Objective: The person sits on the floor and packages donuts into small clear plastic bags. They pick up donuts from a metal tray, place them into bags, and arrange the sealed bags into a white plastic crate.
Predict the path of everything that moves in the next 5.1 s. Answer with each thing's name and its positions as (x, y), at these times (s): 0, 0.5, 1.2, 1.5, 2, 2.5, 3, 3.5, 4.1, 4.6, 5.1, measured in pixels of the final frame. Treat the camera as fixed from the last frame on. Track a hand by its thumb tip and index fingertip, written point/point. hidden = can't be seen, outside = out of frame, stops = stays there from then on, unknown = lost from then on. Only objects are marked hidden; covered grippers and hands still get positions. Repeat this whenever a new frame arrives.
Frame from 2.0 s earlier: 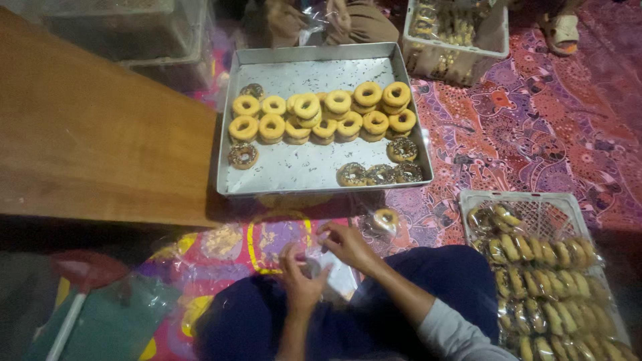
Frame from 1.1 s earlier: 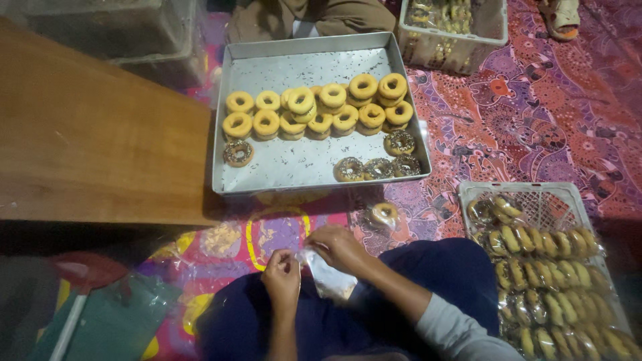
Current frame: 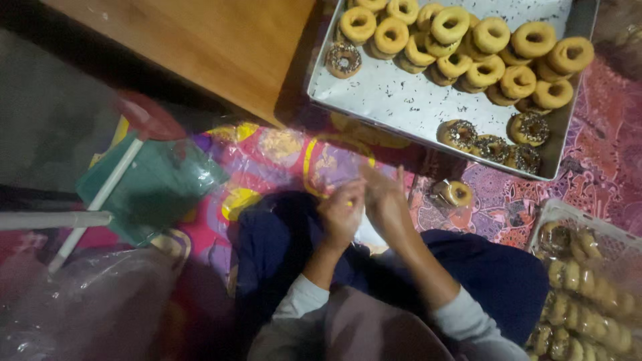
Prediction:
chocolate sprinkle donut: (343, 60) (332, 63) (311, 159) (330, 155) (292, 298) (293, 316) (298, 294) (298, 319) (292, 280) (348, 258) (459, 210)
clear plastic bag: (369, 193) (294, 148) (309, 158) (331, 153) (292, 285) (293, 309) (299, 293) (305, 313) (296, 277) (346, 259) (458, 209)
bagged donut: (454, 194) (454, 194) (454, 194) (454, 194) (454, 194) (454, 194) (454, 194) (454, 194) (454, 194) (454, 194) (455, 217)
left hand: (360, 191)/(358, 188) (263, 144)/(268, 139) (272, 150)/(282, 126) (335, 185)/(300, 159) (269, 281)/(281, 274) (279, 288)/(280, 279) (284, 302)/(266, 294) (275, 291)/(286, 291) (269, 291)/(274, 294) (339, 277)/(340, 278) (457, 199)/(440, 197)
right hand: (366, 194)/(363, 166) (334, 91)/(352, 72) (315, 176)/(320, 141) (325, 181)/(340, 138) (307, 277)/(310, 275) (288, 292)/(272, 274) (312, 287)/(302, 275) (372, 221)/(362, 217) (318, 273)/(323, 281) (366, 257)/(364, 248) (471, 209)/(470, 210)

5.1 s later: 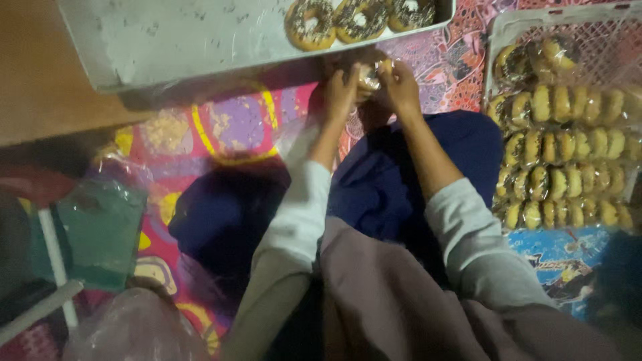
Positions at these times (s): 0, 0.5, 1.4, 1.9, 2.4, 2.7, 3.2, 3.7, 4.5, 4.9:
chocolate sprinkle donut: (369, 76) (363, 82) (620, 31) (610, 23) (603, 28) (588, 40) (626, 41) stops
clear plastic bag: (369, 76) (362, 82) (620, 31) (610, 23) (603, 28) (588, 40) (626, 41) stops
bagged donut: (370, 86) (362, 92) (598, 31) (595, 19) (584, 30) (573, 42) (610, 42) stops
clear plastic bag: hidden hidden hidden hidden hidden hidden hidden (321, 135) (325, 137) (335, 149)
left hand: (359, 66)/(347, 71) (354, 94)/(341, 85) (563, 47)/(584, 16) (556, 21)/outside (558, 37)/(567, 28) (548, 34)/(560, 30) (446, 86)/(447, 78) (308, 134)/(303, 117) (299, 126)/(292, 120) (317, 132)/(313, 130)
right hand: (381, 68)/(385, 68) (369, 75)/(374, 63) (589, 45)/outside (587, 20)/(631, 5) (581, 49)/(617, 13) (576, 67)/(591, 29) outside/(630, 71) (392, 205)/(383, 194) (327, 134)/(321, 126) (332, 132)/(332, 126)

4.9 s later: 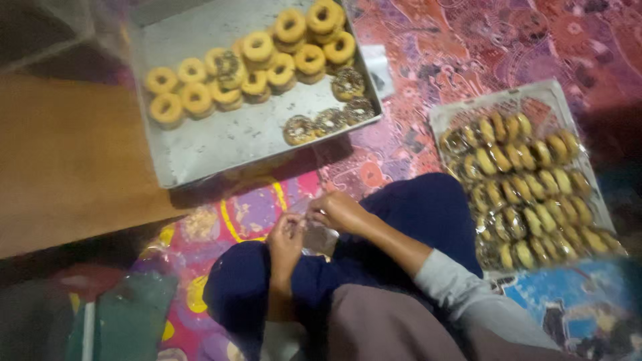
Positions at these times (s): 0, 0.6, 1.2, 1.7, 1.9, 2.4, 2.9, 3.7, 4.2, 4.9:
chocolate sprinkle donut: (300, 130) (300, 130) (299, 125) (270, 192) (267, 180) (262, 249) (258, 316) (282, 301) (279, 315) (281, 308)
clear plastic bag: (317, 236) (307, 217) (257, 206) (266, 191) (262, 181) (271, 259) (254, 316) (276, 298) (275, 312) (274, 305)
left hand: (303, 224)/(300, 223) (312, 218)/(292, 205) (233, 202)/(240, 193) (233, 197)/(239, 169) (257, 191)/(266, 169) (263, 275)/(264, 267) (245, 305)/(244, 296) (237, 320)/(252, 302) (261, 316)/(261, 313) (252, 319)/(254, 314)
right hand: (310, 222)/(310, 218) (309, 210)/(303, 182) (314, 133)/(293, 108) (277, 204)/(272, 169) (276, 202)/(267, 164) (269, 265)/(264, 256) (250, 311)/(228, 308) (273, 281)/(267, 286) (268, 298)/(262, 289) (270, 283)/(266, 290)

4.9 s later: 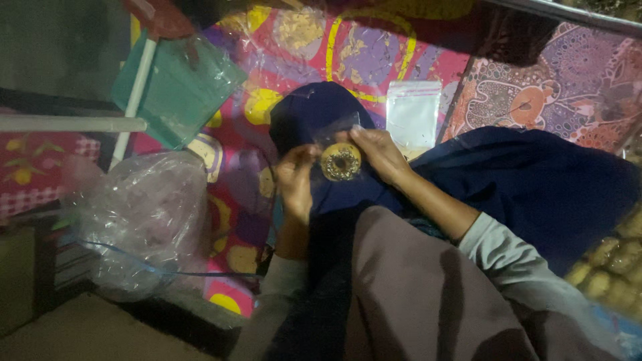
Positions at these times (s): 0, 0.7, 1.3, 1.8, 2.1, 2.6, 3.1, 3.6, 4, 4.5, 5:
chocolate sprinkle donut: (341, 161) (339, 158) (337, 141) (335, 156) (338, 150) (343, 139) (348, 126) (361, 129) (370, 146) (338, 155) (507, 84)
clear plastic bag: (339, 154) (337, 151) (335, 134) (338, 152) (340, 146) (344, 136) (349, 125) (359, 127) (371, 145) (341, 155) (507, 82)
left hand: (310, 152)/(312, 149) (306, 150)/(309, 152) (295, 140)/(299, 140) (354, 104)/(354, 91) (380, 100)/(380, 91) (373, 93)/(371, 89) (380, 87)/(378, 89) (306, 155)/(306, 147) (345, 146)/(348, 141) (324, 171)/(323, 180) (415, 95)/(414, 82)
right hand: (351, 131)/(338, 135) (356, 120)/(344, 132) (356, 110)/(358, 127) (344, 124)/(340, 124) (352, 136)/(341, 121) (371, 126)/(365, 101) (367, 119)/(374, 130) (391, 131)/(387, 136) (397, 134)/(397, 151) (374, 144)/(374, 141) (515, 77)/(536, 65)

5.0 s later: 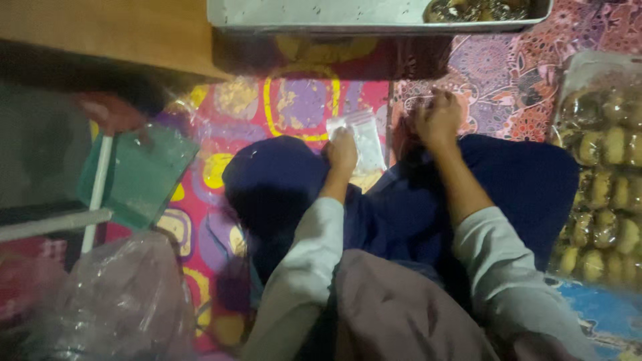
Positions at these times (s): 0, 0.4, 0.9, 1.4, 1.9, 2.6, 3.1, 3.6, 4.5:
chocolate sprinkle donut: (421, 110) (442, 133) stops
clear plastic bag: (420, 109) (442, 133) stops
chocolate sprinkle donut: outside outside outside outside (348, 128) (283, 170) (265, 252) (266, 254) (270, 247)
clear plastic bag: (351, 135) (367, 117) (404, 100) (335, 103) (315, 114) (281, 171) (264, 248) (268, 241) (272, 239)
left hand: (352, 136)/(348, 125) (359, 120)/(341, 92) (384, 132)/(385, 117) (322, 99)/(321, 86) (298, 106)/(306, 91) (306, 185)/(306, 177) (260, 218)/(261, 212) (257, 226)/(262, 218) (238, 227)/(252, 211)
right hand: (423, 105)/(435, 92) (361, 111)/(360, 107) (380, 122)/(389, 84) outside (364, 152)/(363, 115) (309, 171)/(303, 153) (280, 223)/(277, 214) (289, 165)/(279, 150) (293, 217)/(288, 214)

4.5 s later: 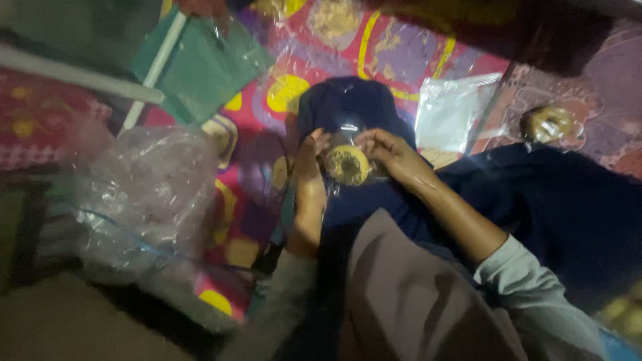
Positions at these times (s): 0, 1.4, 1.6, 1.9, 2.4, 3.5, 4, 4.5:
chocolate sprinkle donut: (347, 165) (383, 166) (383, 166) hidden hidden hidden (418, 127) (587, 107)
clear plastic bag: (350, 158) (382, 168) (382, 168) hidden hidden hidden (417, 126) (591, 104)
left hand: (310, 136)/(323, 126) (337, 170)/(323, 155) (367, 147)/(357, 130) (329, 118)/(324, 100) (238, 64)/(232, 55) (363, 102)/(368, 85) (362, 139)/(371, 115) (446, 61)/(439, 45)
right hand: (366, 147)/(358, 142) (409, 85)/(409, 106) (384, 87)/(385, 112) (360, 88)/(350, 89) (348, 82)/(352, 51) (444, 99)/(451, 84) (410, 129)/(424, 129) (566, 102)/(590, 93)

